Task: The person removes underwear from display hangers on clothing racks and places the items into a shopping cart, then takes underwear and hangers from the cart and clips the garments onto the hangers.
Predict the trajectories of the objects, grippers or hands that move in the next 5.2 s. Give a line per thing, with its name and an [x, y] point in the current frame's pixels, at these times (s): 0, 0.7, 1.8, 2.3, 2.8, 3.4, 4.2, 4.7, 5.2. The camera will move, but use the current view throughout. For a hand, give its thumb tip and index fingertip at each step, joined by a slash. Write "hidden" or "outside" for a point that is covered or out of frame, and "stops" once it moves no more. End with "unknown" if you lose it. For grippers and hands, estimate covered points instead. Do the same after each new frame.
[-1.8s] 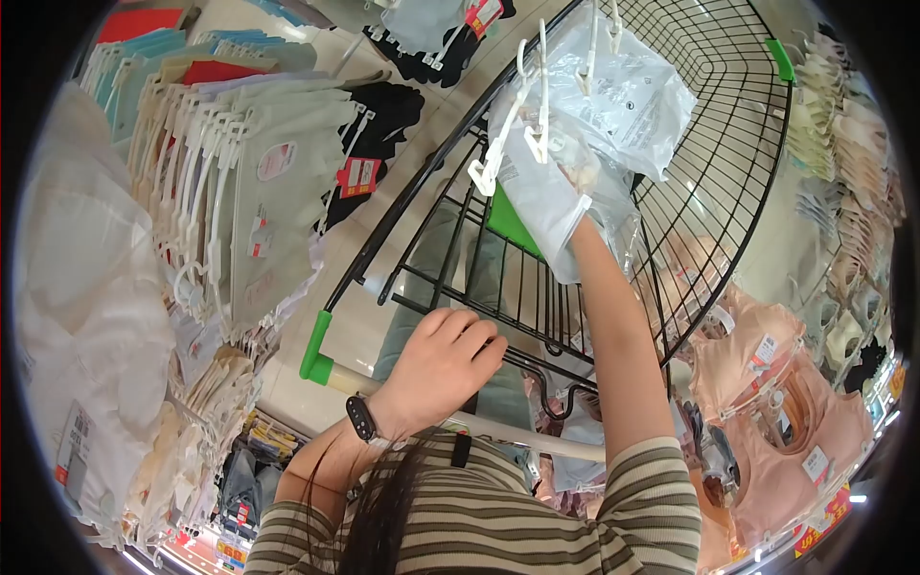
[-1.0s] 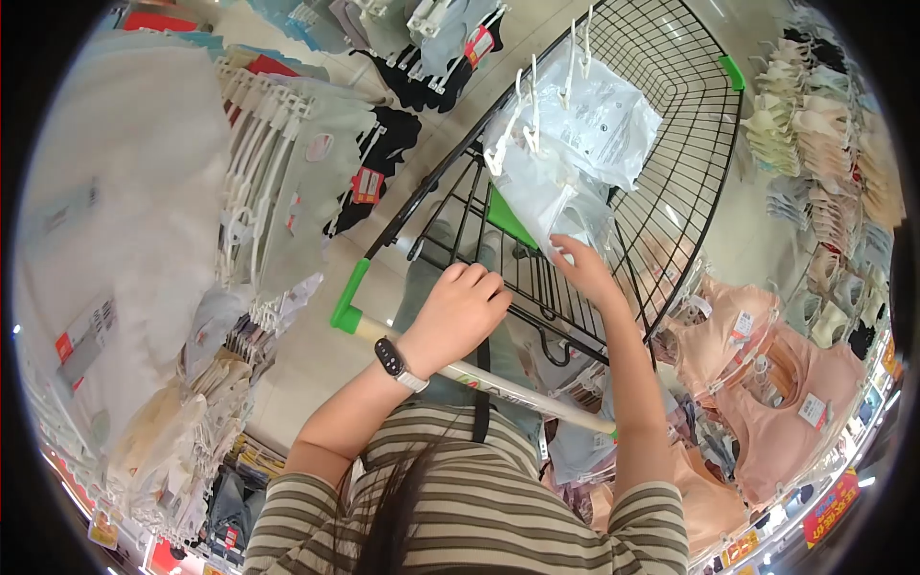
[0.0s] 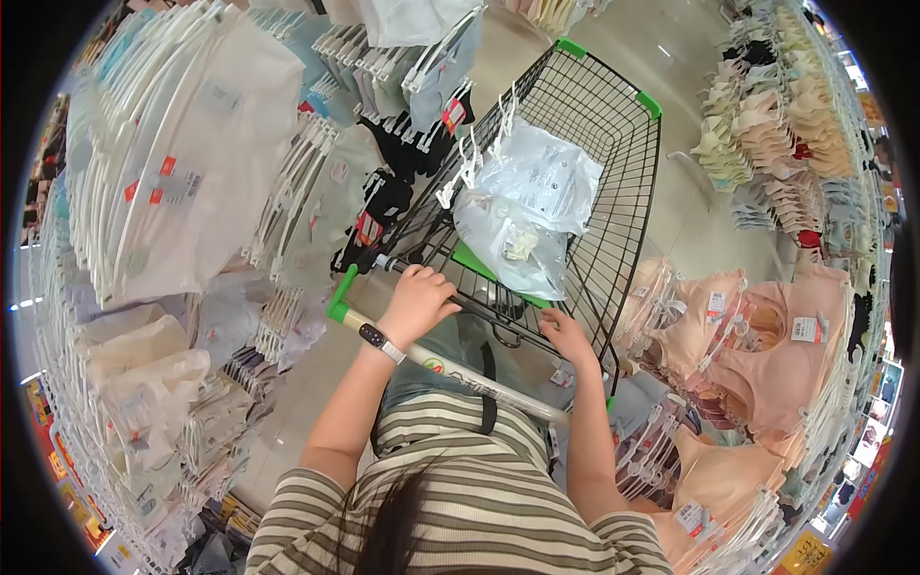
black wire shopping cart with green corners: [539, 223] [503, 276] [459, 396] [431, 428] [416, 427] [393, 442] [397, 428] stops
translucent plastic bag of garments: [513, 244] [513, 244] [513, 244] [513, 244] [513, 244] [513, 244] [388, 424] [403, 419] [391, 420]
left hand: [455, 308]/[451, 296] [434, 370]/[422, 357] [387, 478]/[378, 465] [366, 496]/[358, 486] [356, 499]/[351, 490] [340, 507]/[333, 498] [327, 509]/[322, 499] stops
right hand: [541, 323]/[544, 310] [517, 369]/[517, 361] [457, 458]/[467, 443] [432, 486]/[441, 473] [428, 485]/[438, 473] [409, 496]/[417, 486] [391, 442]/[394, 437] [399, 389]/[418, 378] [408, 427]/[406, 418]

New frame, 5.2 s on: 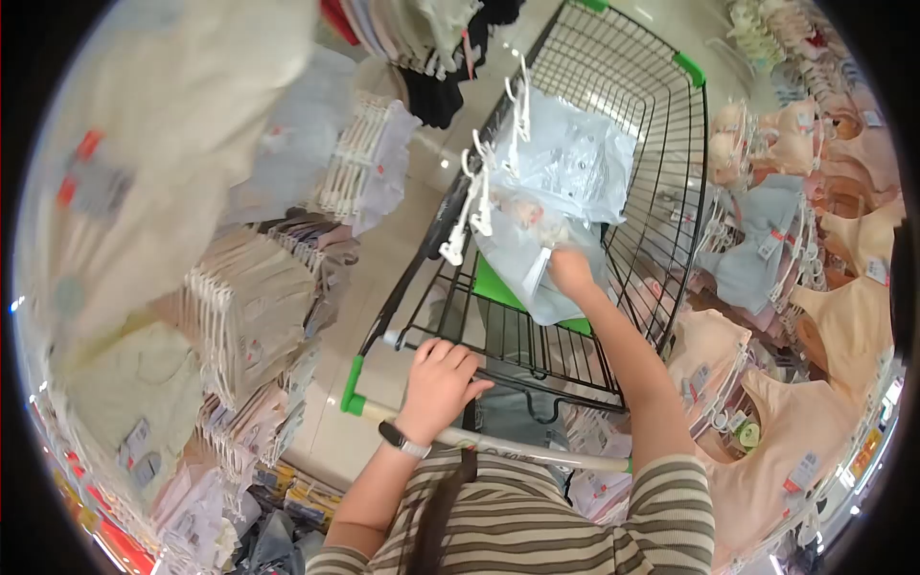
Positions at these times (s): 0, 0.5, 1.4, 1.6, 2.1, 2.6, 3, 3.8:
light blue underwear: [540, 269] [589, 392] [320, 489] [321, 481] [298, 485] [275, 528] [274, 518] [267, 486]
left hand: [487, 386]/[477, 363] [449, 455]/[451, 397] [296, 489]/[307, 453] [290, 472]/[277, 443] [229, 476]/[220, 448] [258, 514]/[244, 508] [260, 519]/[249, 516] [201, 475]/[201, 469]
right hand: [552, 264]/[548, 253] [594, 426]/[615, 408] [352, 504]/[345, 490] [388, 495]/[383, 492] [426, 484]/[422, 478] [307, 540]/[275, 520] [304, 511]/[282, 505] [363, 485]/[349, 434]

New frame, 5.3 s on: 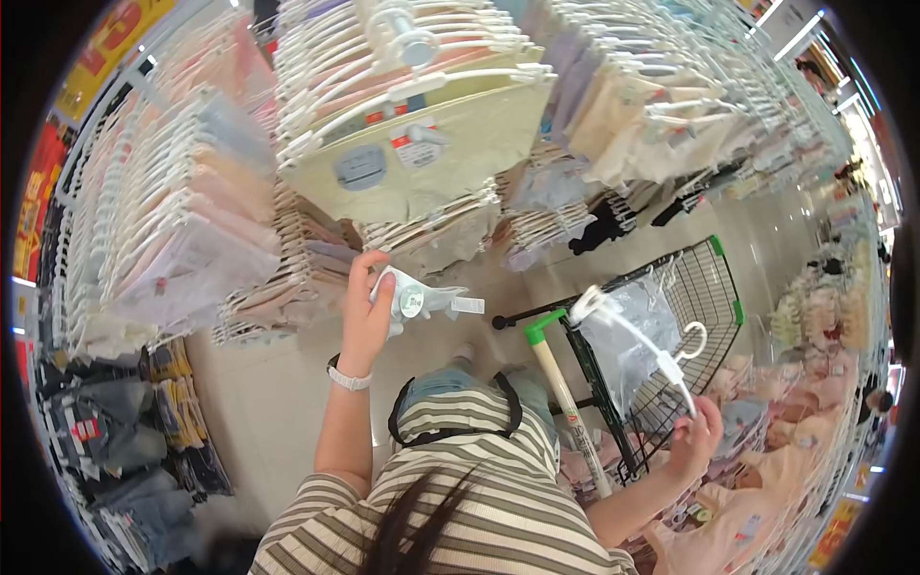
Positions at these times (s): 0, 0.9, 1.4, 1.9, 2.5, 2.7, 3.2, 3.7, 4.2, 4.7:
light blue underwear: [414, 298] [514, 459] [526, 517] [469, 512] [436, 482] [424, 476] [415, 476] [356, 446] [300, 452] [277, 449]
white plastic clip hanger: [667, 365] [571, 456] [545, 500] [490, 498] [461, 477] [489, 479] [487, 500] [374, 427] [286, 419] [253, 417]
left hand: [390, 276]/[397, 272] [502, 450]/[500, 441] [511, 507]/[519, 496] [466, 509]/[472, 486] [423, 474]/[421, 457] [390, 471]/[387, 460] [369, 471]/[372, 463] [265, 446]/[272, 440] [221, 459]/[227, 454] [209, 447]/[214, 443]
right hand: [696, 414]/[696, 396] [614, 434]/[620, 416] [540, 503]/[540, 490] [501, 499]/[498, 488] [508, 464]/[499, 435] [568, 381]/[562, 361] [456, 456]/[441, 449] [435, 434]/[427, 430] [381, 420]/[375, 411] [339, 428]/[330, 410]

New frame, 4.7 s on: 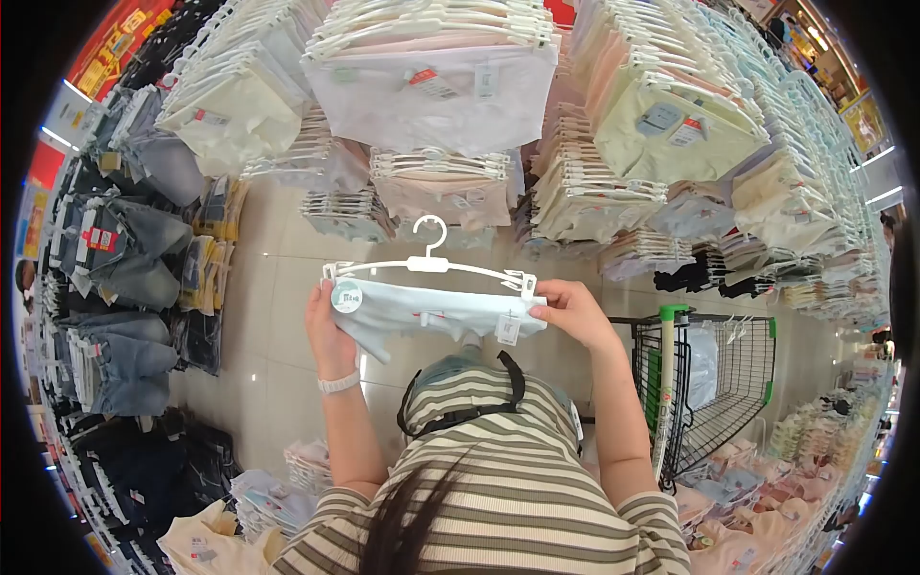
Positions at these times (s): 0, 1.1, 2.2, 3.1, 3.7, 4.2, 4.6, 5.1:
light blue underwear: [436, 312] [425, 328] [571, 415] [583, 410] [508, 413] [450, 385] [340, 353] [294, 356]
white plastic clip hanger: [427, 264] [415, 289] [510, 416] [524, 416] [495, 410] [418, 364] [333, 320] [287, 322]
left hand: [326, 281]/[336, 279] [324, 318]/[333, 315] [564, 401]/[564, 385] [578, 400]/[578, 392] [571, 406]/[573, 393] [401, 385]/[381, 359] [287, 361]/[271, 336] [250, 361]/[255, 353]
right hand: [531, 312]/[523, 292] [510, 311]/[502, 304] [576, 398]/[576, 394] [599, 400]/[602, 394] [571, 404]/[565, 379] [487, 362]/[483, 345] [414, 321]/[414, 309] [357, 318]/[357, 310]

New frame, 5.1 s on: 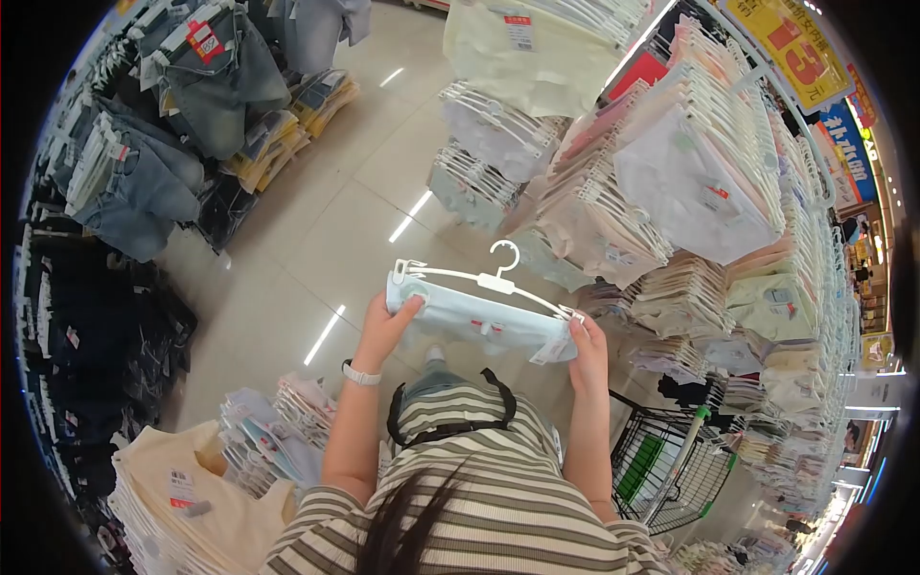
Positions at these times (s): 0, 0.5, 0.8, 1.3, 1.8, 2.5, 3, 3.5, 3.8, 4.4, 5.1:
light blue underwear: [482, 321] [483, 320] [488, 326] [494, 342] [600, 352] [734, 414] [729, 445] [698, 467] [702, 467] [713, 472] [719, 479]
white plastic clip hanger: [494, 283] [500, 286] [506, 290] [514, 296] [632, 316] [772, 398] [760, 430] [721, 469] [723, 466] [725, 463] [733, 457]
left hand: [420, 298]/[420, 291] [410, 295]/[416, 287] [409, 298]/[421, 292] [437, 317]/[442, 309] [524, 341]/[532, 325] [707, 393]/[707, 382] [717, 411]/[714, 407] [696, 426]/[691, 429] [700, 424]/[693, 427] [721, 436]/[722, 425] [735, 427]/[727, 424]
right hand: [574, 320]/[566, 311] [576, 326]/[569, 317] [583, 328]/[575, 319] [593, 331]/[583, 317] [680, 367]/[670, 352] [765, 443]/[764, 429] [749, 473]/[748, 459] [702, 507]/[701, 497] [704, 506]/[703, 495] [715, 503]/[712, 488] [714, 508]/[725, 493]

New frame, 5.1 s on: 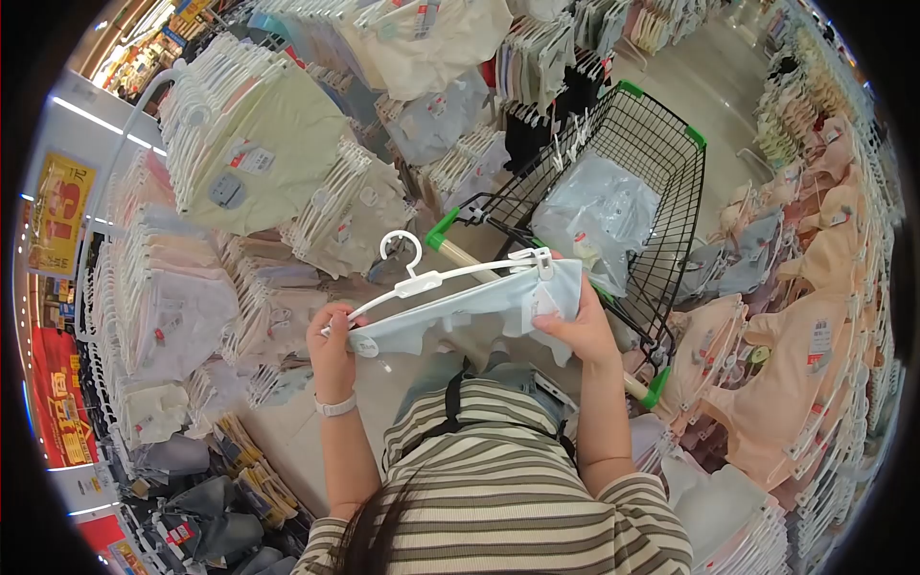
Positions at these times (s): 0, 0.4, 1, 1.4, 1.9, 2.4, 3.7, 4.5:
light blue underwear: [464, 312] [455, 314] [430, 338] [419, 344] [410, 352] [427, 331] [355, 391] [271, 489]
white plastic clip hanger: [418, 285] [409, 286] [403, 313] [397, 318] [387, 324] [416, 295] [347, 359] [259, 474]
left hand: [338, 313]/[349, 309] [334, 315]/[345, 311] [331, 332]/[341, 332] [329, 341]/[333, 338] [327, 350]/[331, 343] [330, 320]/[332, 302] [281, 414]/[281, 407] [252, 495]/[254, 493]
right hand: [536, 321]/[544, 256] [538, 310]/[538, 260] [503, 337]/[497, 297] [490, 330]/[488, 304] [488, 313]/[484, 305] [530, 297]/[525, 295] [443, 323]/[440, 316] [278, 472]/[284, 460]

